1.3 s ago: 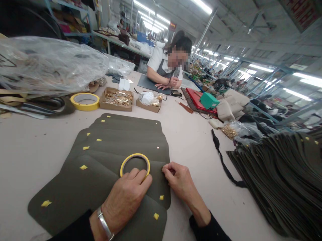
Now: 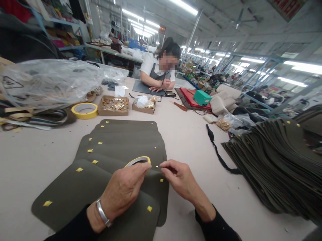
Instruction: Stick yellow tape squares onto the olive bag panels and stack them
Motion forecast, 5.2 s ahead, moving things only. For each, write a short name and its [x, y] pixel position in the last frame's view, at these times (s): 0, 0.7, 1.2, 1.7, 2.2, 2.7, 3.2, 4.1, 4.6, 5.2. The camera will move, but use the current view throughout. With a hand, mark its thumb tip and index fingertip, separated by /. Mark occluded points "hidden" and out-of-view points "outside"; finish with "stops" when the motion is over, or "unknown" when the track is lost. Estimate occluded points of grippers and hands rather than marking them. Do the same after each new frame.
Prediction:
yellow tape roll: [137, 167] [133, 169] [133, 160] [131, 158] [130, 158] [129, 160] [134, 163] [134, 160] [136, 161] [132, 163]
fanned olive bag panels: [108, 171] [108, 171] [108, 171] [108, 171] [104, 170] [102, 174] stops
yellow tape square: hidden [147, 173] [159, 162] [155, 165] [154, 167] hidden hidden [151, 213] stops
left hand: [144, 172]/[152, 165] [142, 176]/[148, 170] [143, 168]/[146, 169] [140, 169]/[142, 170] [139, 165]/[142, 168] [139, 164]/[142, 167] [143, 170]/[149, 154] [144, 171]/[146, 174] [144, 173]/[147, 175] [139, 175]/[143, 178]
right hand: [163, 172]/[159, 172] [154, 176]/[148, 179] [159, 161]/[160, 163] [158, 165]/[156, 169] [158, 167]/[156, 170] [159, 171]/[159, 180] [152, 168]/[146, 167] [158, 156]/[159, 159] [158, 155]/[156, 159] [158, 157]/[155, 159]

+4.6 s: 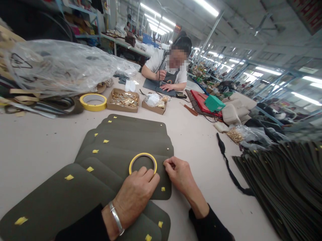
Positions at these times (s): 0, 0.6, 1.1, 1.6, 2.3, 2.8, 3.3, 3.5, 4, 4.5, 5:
yellow tape roll: [143, 166] [139, 169] [137, 175] [146, 175] [155, 165] [147, 161] [146, 161] [147, 161] [152, 167] [152, 167] [149, 159]
yellow tape square: [165, 164] [163, 163] [163, 178] [163, 183] [165, 191] stops
yellow tape square: hidden hidden hidden hidden [172, 170] [168, 174] [169, 174] [167, 173] [158, 205] stops
yellow tape square: hidden hidden hidden hidden hidden hidden hidden hidden hidden [171, 176] [175, 160]
left hand: [151, 182]/[153, 185] [145, 184]/[150, 188] [148, 186]/[153, 188] [157, 185]/[165, 168] [164, 179]/[166, 183] [156, 176]/[157, 178] [155, 173]/[156, 176] [155, 173]/[157, 177] [162, 177]/[170, 165] [161, 176]/[165, 175] [159, 172]/[161, 176]
right hand: [167, 163]/[164, 167] [166, 165]/[163, 167] [166, 178]/[164, 181] [166, 183]/[160, 181] [172, 170]/[171, 173] [171, 174]/[168, 179] [174, 175]/[171, 176] [170, 175]/[166, 177] [173, 176]/[167, 175] [171, 176]/[165, 179] [174, 159]/[172, 162]

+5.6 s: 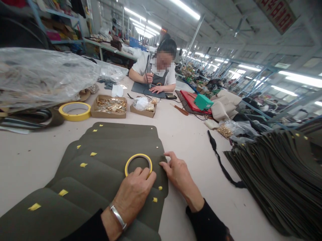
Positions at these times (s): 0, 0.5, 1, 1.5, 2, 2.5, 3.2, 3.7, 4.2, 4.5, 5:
yellow tape roll: [138, 167] [139, 169] [141, 168] [142, 169] [142, 166] [135, 161] [132, 163] [132, 161] [131, 162] [135, 164] [138, 164]
fanned olive bag panels: [96, 184] [96, 184] [99, 184] [99, 184] [99, 184] [99, 184] [99, 184] [99, 184] [106, 163] [99, 184] [99, 184]
yellow tape square: [160, 163] [161, 162] [153, 205] stops
yellow tape square: hidden hidden hidden hidden [160, 165] [161, 163] [159, 177] [158, 175] [157, 181] [157, 184] [157, 184]
left hand: [146, 180]/[151, 183] [146, 181]/[150, 184] [149, 177]/[158, 170] [152, 180]/[157, 167] [152, 175]/[155, 178] [145, 170]/[147, 174] [141, 173]/[146, 174] [141, 172]/[145, 175] [137, 171]/[147, 172] [144, 172]/[154, 161] [148, 172]/[155, 161]
right hand: [164, 163]/[163, 159] [163, 163]/[160, 166] [166, 175]/[160, 173] [160, 178]/[154, 180] [161, 167]/[160, 168] [163, 161]/[162, 163] [162, 175]/[159, 181] [165, 179]/[161, 182] [163, 174]/[158, 177] [161, 172]/[155, 169] [156, 171]/[153, 174]

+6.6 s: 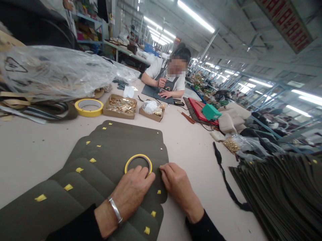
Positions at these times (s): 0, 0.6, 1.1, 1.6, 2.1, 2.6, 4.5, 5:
yellow tape roll: [138, 167] [141, 166] [146, 166] [146, 167] [141, 166] [140, 167] hidden [144, 163]
yellow tape square: [160, 168] [158, 194] stops
yellow tape square: hidden hidden [157, 176] [166, 169] [163, 171] [164, 170] hidden [161, 182]
left hand: [144, 180]/[149, 183] [148, 178]/[160, 168] [152, 179]/[160, 172] [156, 182]/[156, 187] [149, 183]/[150, 187] [147, 182]/[150, 185] unknown
right hand: [164, 171]/[160, 172] [165, 177]/[159, 176] [163, 179]/[157, 182] [166, 169]/[167, 173] [166, 172]/[164, 176] [170, 168]/[168, 169] unknown

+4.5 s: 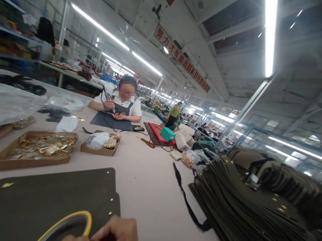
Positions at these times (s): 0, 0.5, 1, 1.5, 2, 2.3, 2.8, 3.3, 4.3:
yellow tape roll: hidden outside [67, 237] [62, 240] [67, 232] [66, 236] [68, 238] outside outside
fanned olive bag panels: [55, 204] [55, 204] [55, 204] [55, 204] outside outside stops
yellow tape square: hidden [111, 215] [111, 213] [110, 213] outside outside stops
yellow tape square: hidden hidden hidden hidden hidden hidden hidden [99, 231] [110, 216]

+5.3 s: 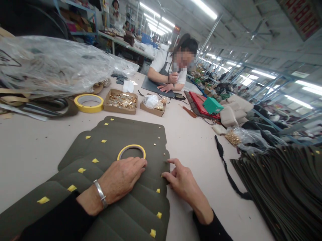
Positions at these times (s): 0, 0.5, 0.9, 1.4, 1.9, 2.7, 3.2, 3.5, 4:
yellow tape roll: [131, 156] [133, 157] [136, 155] [149, 155] [148, 154] [141, 154] [140, 153] [132, 143] [129, 139]
yellow tape square: hidden hidden hidden hidden [160, 163] [165, 154] [164, 154] [164, 153] hidden
left hand: [142, 168]/[145, 169] [144, 169]/[145, 171] [144, 167]/[147, 167] [158, 163]/[165, 148] [156, 165]/[160, 166] [147, 165]/[150, 169] [147, 165]/[150, 168] [140, 152]/[143, 154] [138, 147]/[140, 149]
right hand: [167, 173]/[166, 166] [164, 174]/[164, 181] [166, 173]/[163, 180] [171, 166]/[167, 162] [167, 166]/[161, 168] [165, 154]/[165, 157] [169, 154]/[166, 155] [167, 155]/[164, 160] [167, 162]/[163, 162]

